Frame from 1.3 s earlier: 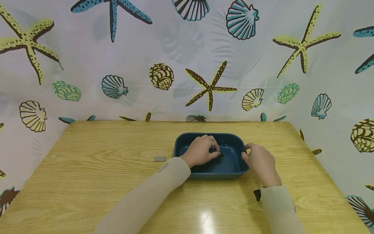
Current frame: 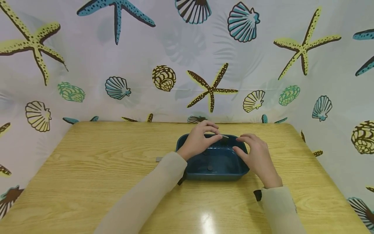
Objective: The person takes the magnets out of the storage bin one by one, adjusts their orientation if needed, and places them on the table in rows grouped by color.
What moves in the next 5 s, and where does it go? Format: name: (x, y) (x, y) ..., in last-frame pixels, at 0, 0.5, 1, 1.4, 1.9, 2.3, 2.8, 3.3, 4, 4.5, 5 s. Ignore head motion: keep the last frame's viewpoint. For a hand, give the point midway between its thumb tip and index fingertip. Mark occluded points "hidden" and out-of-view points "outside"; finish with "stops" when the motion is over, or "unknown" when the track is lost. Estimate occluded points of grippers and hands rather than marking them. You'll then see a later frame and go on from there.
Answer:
silver rectangular magnet: (225, 137) (228, 138) (229, 140) (226, 138) (221, 137) (211, 134) (193, 134) (171, 137) (151, 150) (144, 155) (140, 157)
black round magnet: (224, 141) (227, 142) (228, 144) (228, 153) (227, 164) stops
left hand: (208, 135) (211, 135) (212, 136) (208, 135) (204, 133) (195, 132) (179, 132) (160, 134) (141, 146) (136, 150) (133, 151)

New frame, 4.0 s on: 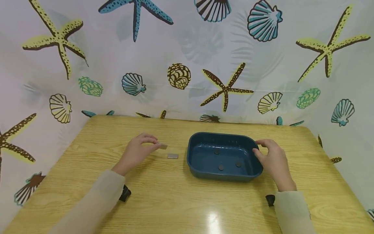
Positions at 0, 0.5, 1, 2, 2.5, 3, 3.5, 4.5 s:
silver rectangular magnet: (162, 146) (156, 151) (152, 152) (151, 153) stops
left hand: (154, 142) (148, 146) (146, 147) (144, 150) stops

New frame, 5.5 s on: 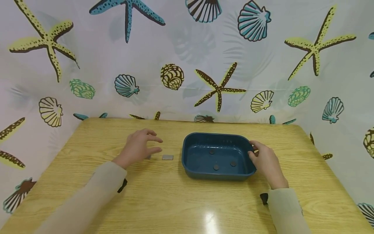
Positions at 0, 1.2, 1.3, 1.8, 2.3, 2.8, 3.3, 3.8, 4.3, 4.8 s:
black round magnet: (216, 168) (216, 168) (216, 168) (216, 168) (216, 168) (216, 168) (217, 166) (217, 159) (214, 151) (207, 148)
left hand: (155, 143) (195, 145) (198, 147) (204, 153) (206, 159) (206, 162) (206, 162) (205, 156) (202, 151) (194, 148)

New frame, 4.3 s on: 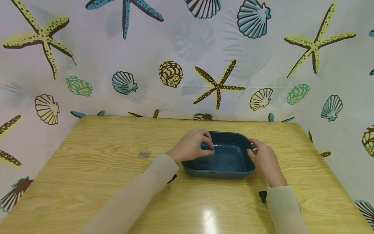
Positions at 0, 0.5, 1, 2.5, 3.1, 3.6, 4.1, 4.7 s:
black round magnet: (213, 150) (205, 147) (196, 143) (170, 162) (169, 170) stops
left hand: (200, 150) (193, 146) (185, 143) (162, 159) (161, 167) (160, 168) (160, 168) (163, 157)

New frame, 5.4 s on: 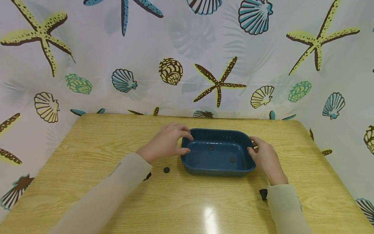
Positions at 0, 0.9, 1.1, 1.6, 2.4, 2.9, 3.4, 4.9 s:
black round magnet: (211, 148) (211, 148) (211, 148) (211, 148) (211, 150) (211, 153) (212, 155) (197, 143)
left hand: (181, 144) (198, 144) (200, 145) (200, 145) (202, 149) (203, 151) (202, 152) (188, 143)

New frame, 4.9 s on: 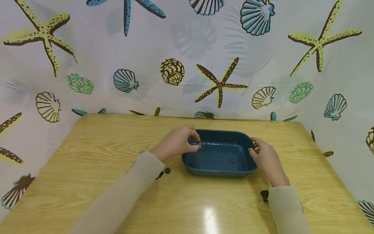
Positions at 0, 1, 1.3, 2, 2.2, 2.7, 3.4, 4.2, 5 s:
black round magnet: (199, 144) (170, 147) (162, 150) (154, 161) (153, 163) (151, 167) (151, 171) stops
left hand: (189, 144) (163, 146) (156, 149) (149, 158) (148, 161) (147, 164) (147, 167) (147, 167) (156, 157)

